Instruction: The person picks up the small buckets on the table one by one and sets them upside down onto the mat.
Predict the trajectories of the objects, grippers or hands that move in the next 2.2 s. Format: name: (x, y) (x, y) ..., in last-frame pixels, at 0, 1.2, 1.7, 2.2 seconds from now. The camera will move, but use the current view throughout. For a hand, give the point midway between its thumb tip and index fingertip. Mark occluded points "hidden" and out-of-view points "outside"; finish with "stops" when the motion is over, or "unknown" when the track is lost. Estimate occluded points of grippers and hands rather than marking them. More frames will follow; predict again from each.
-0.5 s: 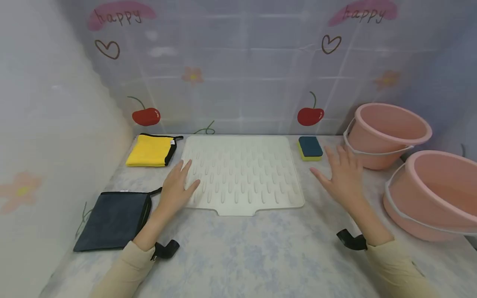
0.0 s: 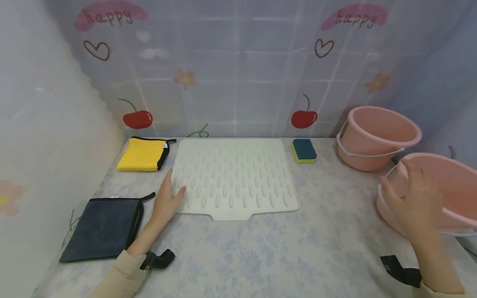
right hand: (395, 168) outside unknown

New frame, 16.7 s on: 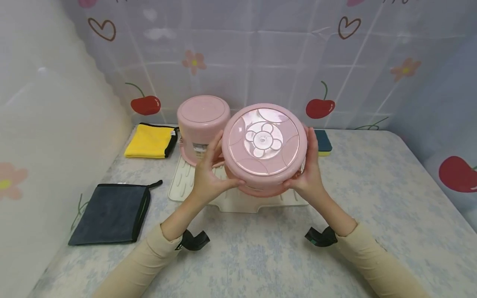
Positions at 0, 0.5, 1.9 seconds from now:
small pink bucket with white handle: (265, 150) (264, 158) (274, 133)
left hand: (234, 154) (238, 152) (262, 126)
right hand: (298, 154) (289, 150) (296, 115)

